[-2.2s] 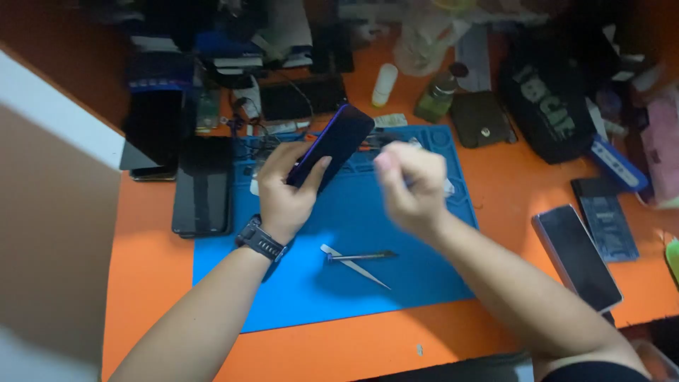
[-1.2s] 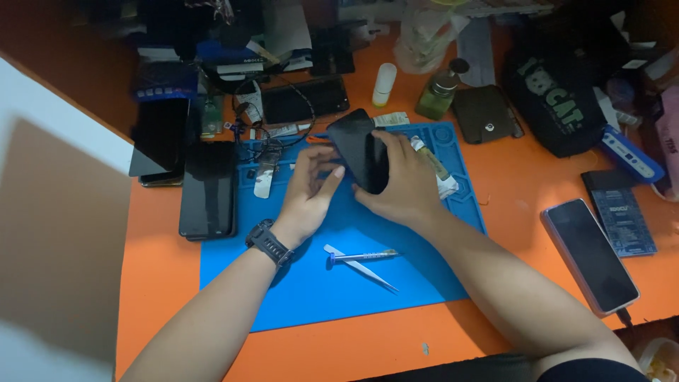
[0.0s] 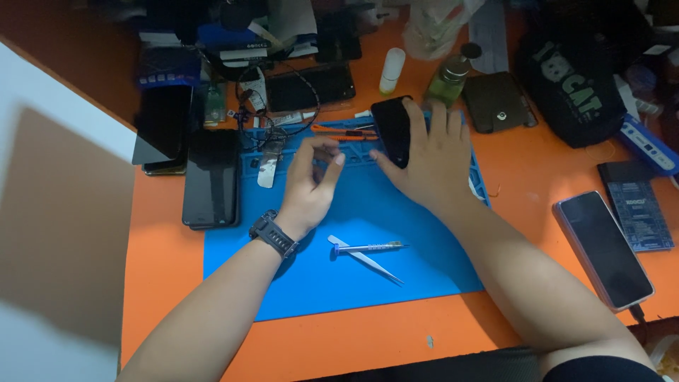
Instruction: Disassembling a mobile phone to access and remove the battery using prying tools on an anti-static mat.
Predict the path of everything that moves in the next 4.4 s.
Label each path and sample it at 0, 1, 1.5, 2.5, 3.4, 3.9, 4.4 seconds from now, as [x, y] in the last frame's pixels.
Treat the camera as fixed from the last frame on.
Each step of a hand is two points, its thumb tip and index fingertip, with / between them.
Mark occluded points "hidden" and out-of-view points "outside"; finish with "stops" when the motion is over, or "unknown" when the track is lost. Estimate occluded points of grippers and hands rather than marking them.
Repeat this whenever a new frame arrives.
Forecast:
black phone with bright blue edges: [396, 131] [405, 133] [405, 138] stops
phone with gray-blue back and cracked screen: [211, 177] [214, 181] [210, 172] [342, 173] [353, 171] [342, 164] [353, 177]
left hand: [341, 156]/[336, 146] [245, 192]/[191, 156] [239, 185]/[175, 145] [346, 187]/[336, 164] [326, 157]/[354, 174] [325, 152]/[344, 165] [328, 186]/[352, 172]
right hand: [379, 150]/[408, 100] [364, 168]/[371, 155] [382, 161]/[383, 152] [353, 189]/[345, 174] [358, 201]/[354, 162] [347, 231]/[340, 160] [378, 173]/[365, 163]

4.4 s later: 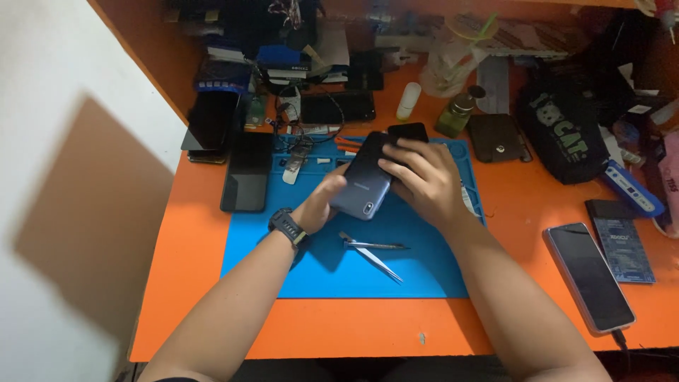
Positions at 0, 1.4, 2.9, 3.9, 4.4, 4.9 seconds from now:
phone with gray-blue back and cracked screen: [366, 175] [309, 166] [313, 164] [336, 166] stops
left hand: [345, 179]/[365, 173] [284, 136]/[327, 151] [293, 135]/[330, 157] [362, 168]/[319, 141] [359, 159]/[328, 135] [353, 162]/[331, 135]
right hand: [388, 175]/[378, 162] [373, 173]/[373, 174] [369, 167]/[366, 164] [368, 161]/[359, 151] [371, 159]/[361, 152] [366, 163]/[369, 158]

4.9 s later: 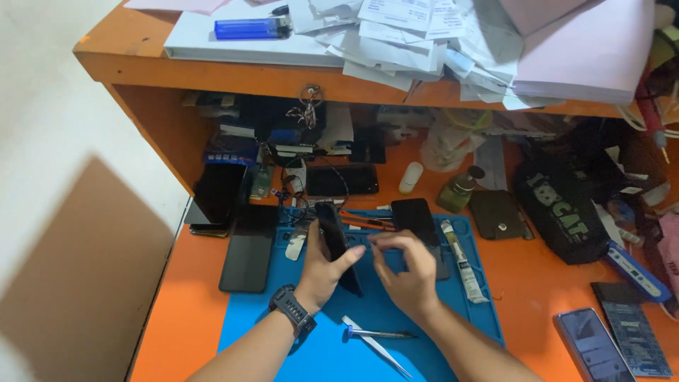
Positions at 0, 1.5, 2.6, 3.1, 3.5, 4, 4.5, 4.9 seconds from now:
phone with gray-blue back and cracked screen: [338, 248] [359, 288] [331, 233] [337, 245] [336, 246] [337, 245] [331, 235] [325, 229]
thin SIM ejector pin: [370, 242] [391, 242] [365, 249] [358, 263] [356, 269] [356, 269] hidden hidden
left hand: [360, 248]/[336, 215] [353, 248]/[373, 239] [337, 230]/[339, 225] [349, 247]/[346, 243] [347, 247]/[344, 248] [349, 246]/[344, 248] [345, 231]/[340, 234] [339, 222]/[334, 223]
right hand: [373, 250]/[377, 246] [403, 238]/[402, 236] [372, 248]/[376, 243] [362, 264]/[368, 264] [357, 272]/[360, 270] [357, 268]/[359, 267] [372, 251]/[374, 253] [373, 233]/[370, 228]

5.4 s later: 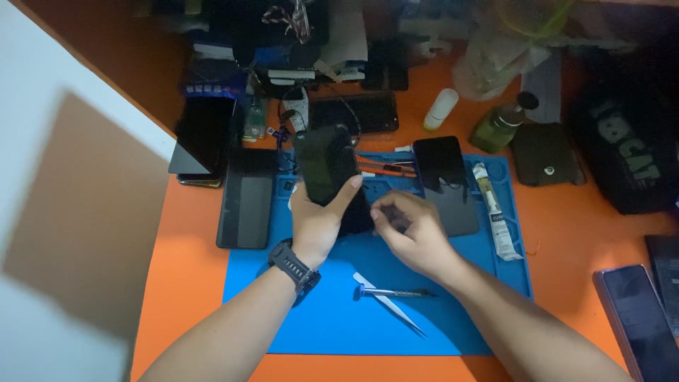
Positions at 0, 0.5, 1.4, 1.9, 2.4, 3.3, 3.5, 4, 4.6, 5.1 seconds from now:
small screwdriver with blue cap: [396, 293] [396, 293] [396, 293] [396, 293] [396, 293] [396, 293] [375, 292] [370, 295] [386, 276] [401, 259]
silver tweezers: [388, 303] [388, 303] [388, 303] [388, 303] [388, 303] [388, 303] [363, 277] [360, 281] [382, 264] [403, 248]
left hand: [357, 169]/[347, 167] [366, 183]/[355, 184] [361, 176]/[346, 175] [358, 171]/[342, 166] [353, 171]/[332, 165] [353, 173]/[340, 165] [354, 173]/[341, 167] stops
right hand: [375, 209]/[370, 212] [380, 217]/[379, 218] [380, 207]/[374, 205] [387, 196]/[381, 200] [388, 198]/[386, 196] [380, 300]/[381, 270] [381, 300]/[379, 284] [386, 301]/[376, 283] [400, 250]/[393, 240] [458, 187]/[470, 173]

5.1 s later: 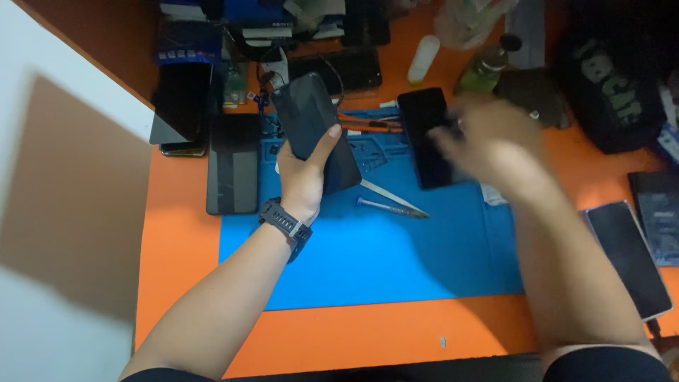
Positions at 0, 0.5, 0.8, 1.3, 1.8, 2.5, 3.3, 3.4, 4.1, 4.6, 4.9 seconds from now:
phone with gray-blue back and cracked screen: [317, 134] [318, 133] [319, 133] [330, 138] [324, 141] [319, 138] [320, 142] [322, 144] [343, 155] [358, 162] [366, 167]
flat metal prying tool: [472, 128] [472, 120] [477, 82] [379, 149] [368, 178] [364, 179] [375, 176] [376, 176] [385, 164] [395, 153] [403, 143]
left hand: [336, 125]/[326, 125] [337, 125]/[324, 122] [338, 126]/[324, 124] [344, 134]/[327, 120] [338, 130]/[323, 123] [339, 132]/[313, 116] [343, 139]/[313, 110] [345, 139]/[317, 111] [350, 150]/[332, 129] [374, 163]/[352, 142] [370, 169]/[354, 154]
right hand: [443, 131]/[454, 117] [476, 126]/[480, 117] [476, 97]/[483, 79] [389, 146]/[367, 156] [367, 174]/[357, 184] [365, 177]/[356, 179] [372, 174]/[364, 169] [373, 172]/[364, 169] [388, 160]/[376, 160] [398, 152]/[387, 148] [406, 145]/[395, 139]

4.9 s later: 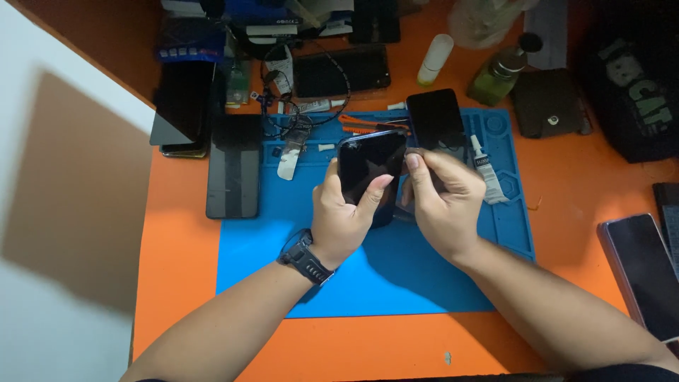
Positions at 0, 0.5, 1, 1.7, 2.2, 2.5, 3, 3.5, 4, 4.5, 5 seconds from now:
phone with gray-blue back and cracked screen: [370, 177] [374, 179] [370, 181] [368, 177] [371, 176] [371, 178] [365, 176] [366, 177] [370, 163] [373, 168] [375, 171]
flat metal prying tool: [411, 154] [420, 146] [419, 145] [418, 141] [423, 140] [421, 141] [416, 139] [407, 134] [414, 136] [413, 146] [405, 147]
left hand: [374, 180]/[358, 163] [389, 178]/[372, 162] [388, 177]/[370, 152] [383, 175]/[372, 144] [387, 176]/[374, 144] [388, 176]/[375, 149] [380, 173]/[371, 154] [381, 177]/[373, 160] [390, 197]/[349, 135] [384, 193]/[354, 132] [388, 198]/[369, 139]
right hand: [413, 155]/[402, 149] [421, 148]/[409, 141] [414, 150]/[406, 142] [411, 144]/[401, 136] [421, 144]/[412, 137] [415, 143]/[410, 135] [416, 140]/[403, 138] [411, 137]/[395, 138] [420, 138]/[410, 138] [415, 140]/[411, 143] [409, 142]/[405, 144]

